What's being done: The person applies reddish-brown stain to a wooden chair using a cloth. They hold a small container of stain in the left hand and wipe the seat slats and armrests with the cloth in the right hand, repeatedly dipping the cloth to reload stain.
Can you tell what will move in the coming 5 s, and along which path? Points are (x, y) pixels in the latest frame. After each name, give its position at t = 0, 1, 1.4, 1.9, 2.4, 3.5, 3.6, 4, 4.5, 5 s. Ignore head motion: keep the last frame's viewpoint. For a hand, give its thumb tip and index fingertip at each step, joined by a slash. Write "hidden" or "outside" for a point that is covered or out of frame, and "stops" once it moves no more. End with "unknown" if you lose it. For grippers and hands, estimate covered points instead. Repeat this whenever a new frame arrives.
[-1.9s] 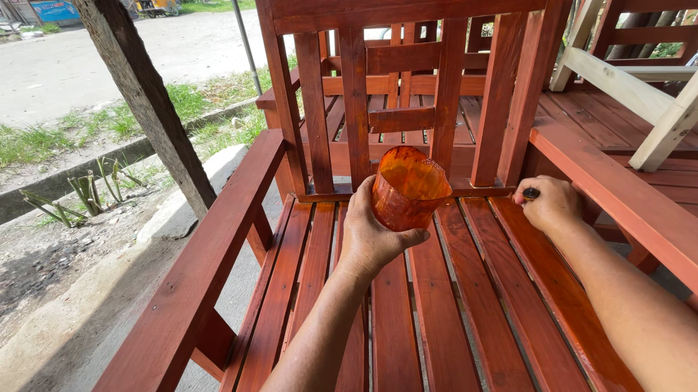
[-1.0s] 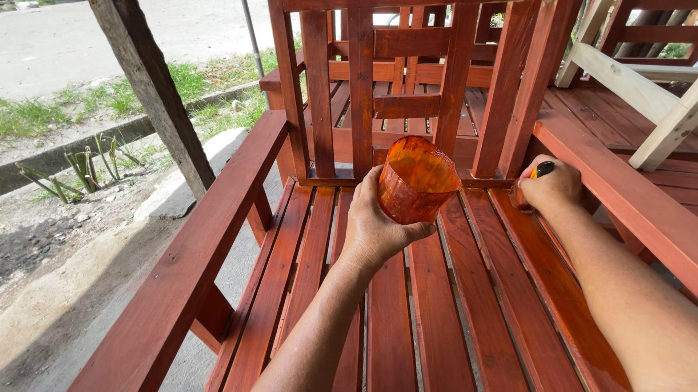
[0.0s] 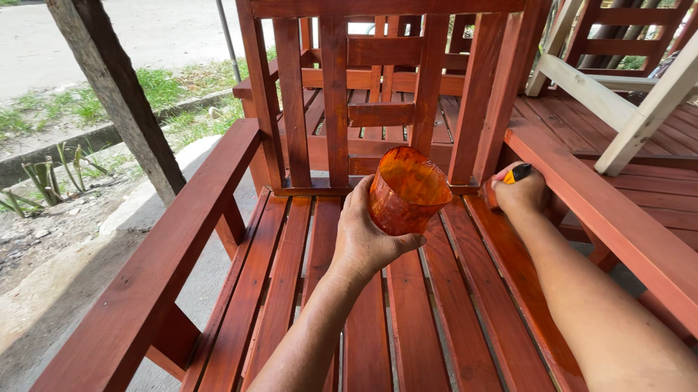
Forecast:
orange-stained plastic container: (408, 192) (485, 253) (508, 266) (486, 271) (490, 278) (467, 268) (470, 269) (453, 260) (435, 242) (405, 207)
stained cloth with black-and-yellow brush: (506, 180) (546, 245) (586, 302) (632, 374) outside (645, 351) (640, 342) outside (581, 272) (525, 212)
left hand: (424, 241)/(371, 173) (503, 331)/(438, 221) (530, 353)/(448, 226) (518, 367)/(425, 232) (518, 369)/(432, 238) (498, 356)/(414, 234) (500, 358)/(417, 235) (486, 349)/(405, 228) (457, 318)/(391, 213) (426, 269)/(364, 187)
right hand: (493, 180)/(497, 181) (533, 248)/(539, 245) (572, 310)/(574, 304) (624, 389)/(620, 384) outside (610, 366)/(623, 357) (602, 350)/(619, 341) outside/(646, 382) (558, 281)/(569, 273) (509, 227)/(520, 219)

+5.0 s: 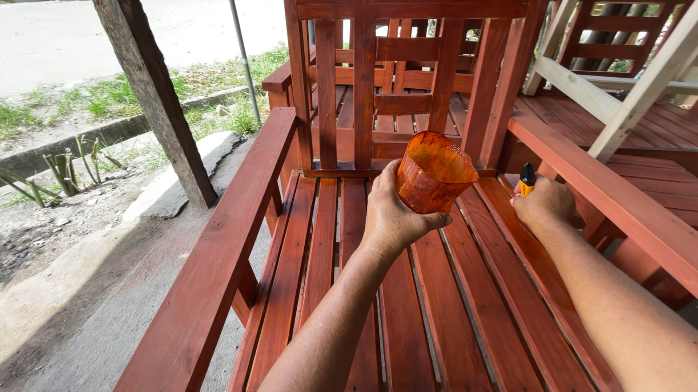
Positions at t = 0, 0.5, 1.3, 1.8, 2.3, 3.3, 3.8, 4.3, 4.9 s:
orange-stained plastic container: (434, 173) (425, 160) (422, 163) (429, 163) (433, 168) (527, 214) (510, 210) (501, 203) (484, 203)
stained cloth with black-and-yellow brush: (526, 187) (508, 162) (503, 160) (502, 158) (502, 170) (622, 310) (615, 269) (639, 309) (592, 252)
left hand: (451, 221)/(399, 159) (439, 202)/(392, 146) (436, 206)/(389, 148) (443, 206)/(395, 148) (449, 214)/(397, 153) (543, 280)/(475, 185) (525, 277)/(459, 182) (518, 274)/(450, 176) (503, 264)/(439, 179)
right hand: (512, 201)/(521, 194) (492, 170)/(501, 163) (493, 169)/(510, 164) (486, 167)/(496, 163) (492, 183)/(499, 176) (601, 311)/(611, 307) (589, 273)/(599, 266) (611, 307)/(620, 295) (570, 258)/(577, 249)

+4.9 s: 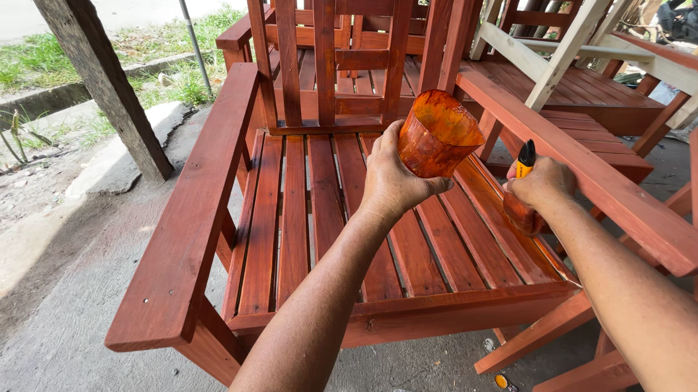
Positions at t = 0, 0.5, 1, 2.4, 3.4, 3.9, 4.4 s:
orange-stained plastic container: (437, 135) (424, 125) (403, 107) (407, 114) (477, 149) (503, 165) (477, 151)
stained cloth with black-and-yellow brush: (522, 183) (493, 149) (460, 121) (447, 158) (486, 225) (521, 263) (500, 228)
left hand: (454, 185)/(400, 118) (438, 169)/(388, 112) (415, 147)/(372, 95) (418, 155)/(376, 100) (487, 202)/(441, 127) (511, 221)/(465, 144) (491, 202)/(443, 128)
right hand: (506, 190)/(512, 182) (479, 157)/(484, 151) (448, 131)/(453, 126) (445, 158)/(443, 157) (496, 228)/(491, 223) (522, 267)/(523, 259) (516, 237)/(496, 220)

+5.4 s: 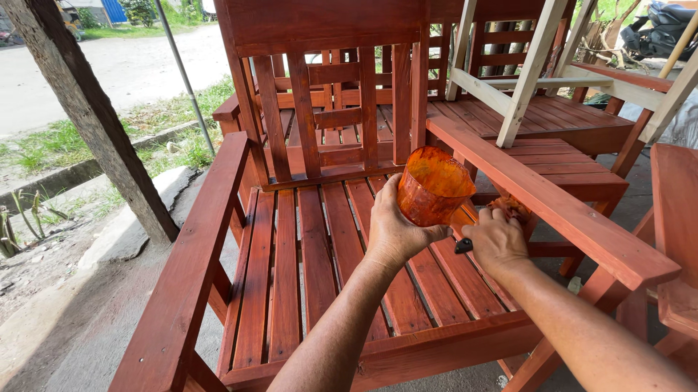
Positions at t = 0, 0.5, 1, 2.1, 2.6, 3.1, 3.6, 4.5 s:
orange-stained plastic container: (433, 187) (434, 191) (431, 192) (425, 190) (426, 197) (441, 199) (421, 194) (391, 180)
stained cloth with black-and-yellow brush: (489, 223) (475, 253) (486, 238) (513, 218) (513, 229) (532, 261) (505, 253) (472, 218)
left hand: (453, 232)/(403, 171) (452, 233)/(401, 175) (450, 236)/(401, 177) (446, 235)/(395, 176) (446, 240)/(395, 183) (460, 247)/(407, 184) (441, 236)/(390, 181) (409, 216)/(364, 170)
right hand: (477, 241)/(468, 236) (480, 255)/(473, 248) (487, 246)/(475, 238) (500, 230)/(498, 226) (503, 239)/(498, 237) (537, 277)/(529, 281) (502, 261)/(494, 256) (480, 228)/(480, 225)

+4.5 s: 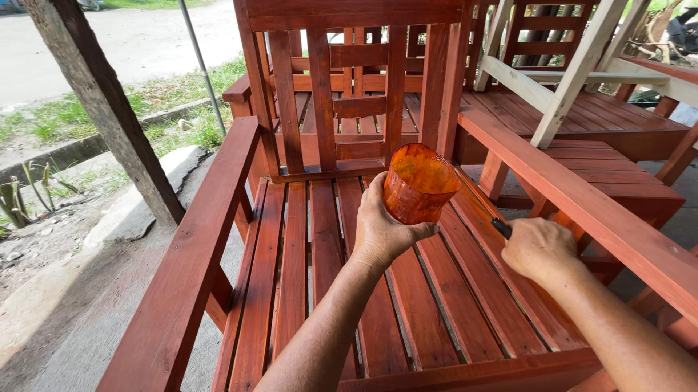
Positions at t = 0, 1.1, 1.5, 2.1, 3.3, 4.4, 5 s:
orange-stained plastic container: (419, 184) (407, 160) (411, 160) (415, 166) (405, 164) stops
stained cloth with black-and-yellow brush: (504, 229) (468, 177) (454, 191) (470, 189) (443, 185) (454, 169) (445, 182)
left hand: (438, 228)/(388, 170) (423, 196)/(377, 149) (427, 197)/(383, 149) (431, 202)/(388, 154) (422, 203)/(376, 151) (419, 204)/(373, 156) (419, 205)/(372, 159)
right hand: (513, 241)/(512, 237) (456, 193)/(457, 194) (461, 188)/(460, 190) (459, 191)/(456, 199) (458, 193)/(451, 191) (457, 176)/(448, 177) (457, 181)/(453, 181)

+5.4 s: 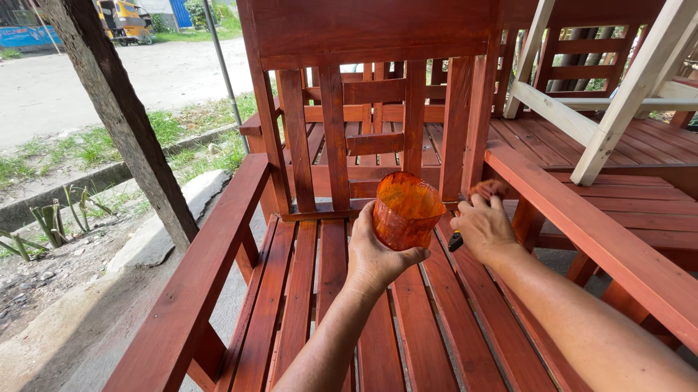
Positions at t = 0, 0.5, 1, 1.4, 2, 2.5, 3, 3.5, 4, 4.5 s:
orange-stained plastic container: (407, 211) (414, 203) (421, 196) (411, 203) (460, 250) (532, 292) (607, 328) (578, 318) (550, 299) (475, 260)
stained cloth with black-and-yellow brush: (476, 209) (498, 180) (482, 166) (497, 183) (565, 251) (669, 370) outside outside outside (617, 308)
left hand: (429, 255)/(376, 201) (437, 244)/(383, 192) (442, 234)/(393, 188) (436, 242)/(382, 192) (493, 309)/(420, 233) (578, 366)/(486, 262) outside/(554, 293) outside/(536, 289) (601, 376)/(505, 268) (515, 320)/(438, 241)
right hand: (470, 229)/(463, 231) (493, 202)/(483, 209) (470, 189)/(467, 194) (484, 204)/(482, 204) (545, 272)/(543, 272) outside outside outside outside (595, 349)/(581, 352)

